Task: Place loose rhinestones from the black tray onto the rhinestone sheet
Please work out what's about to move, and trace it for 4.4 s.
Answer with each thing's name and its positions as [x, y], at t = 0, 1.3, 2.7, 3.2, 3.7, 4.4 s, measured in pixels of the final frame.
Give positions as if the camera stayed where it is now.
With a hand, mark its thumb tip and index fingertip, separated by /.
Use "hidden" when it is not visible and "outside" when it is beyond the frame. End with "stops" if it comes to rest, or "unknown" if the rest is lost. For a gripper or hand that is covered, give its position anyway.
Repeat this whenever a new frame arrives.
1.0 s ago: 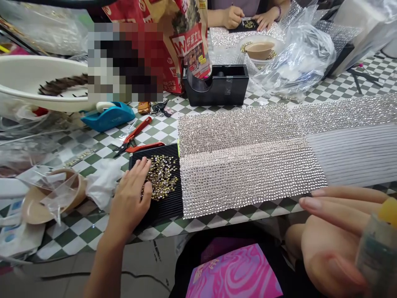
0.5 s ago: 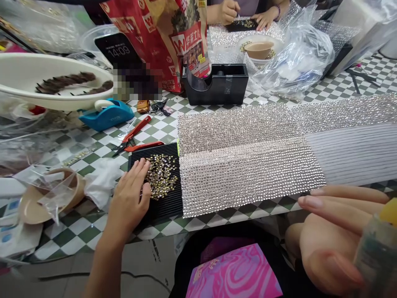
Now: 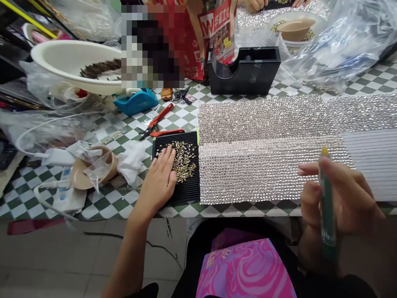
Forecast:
left hand: [173, 171]/[175, 151] [179, 180]/[180, 157] [185, 173]/[186, 152] [184, 156]/[186, 135] [186, 166]/[188, 146] [170, 153]/[184, 150]

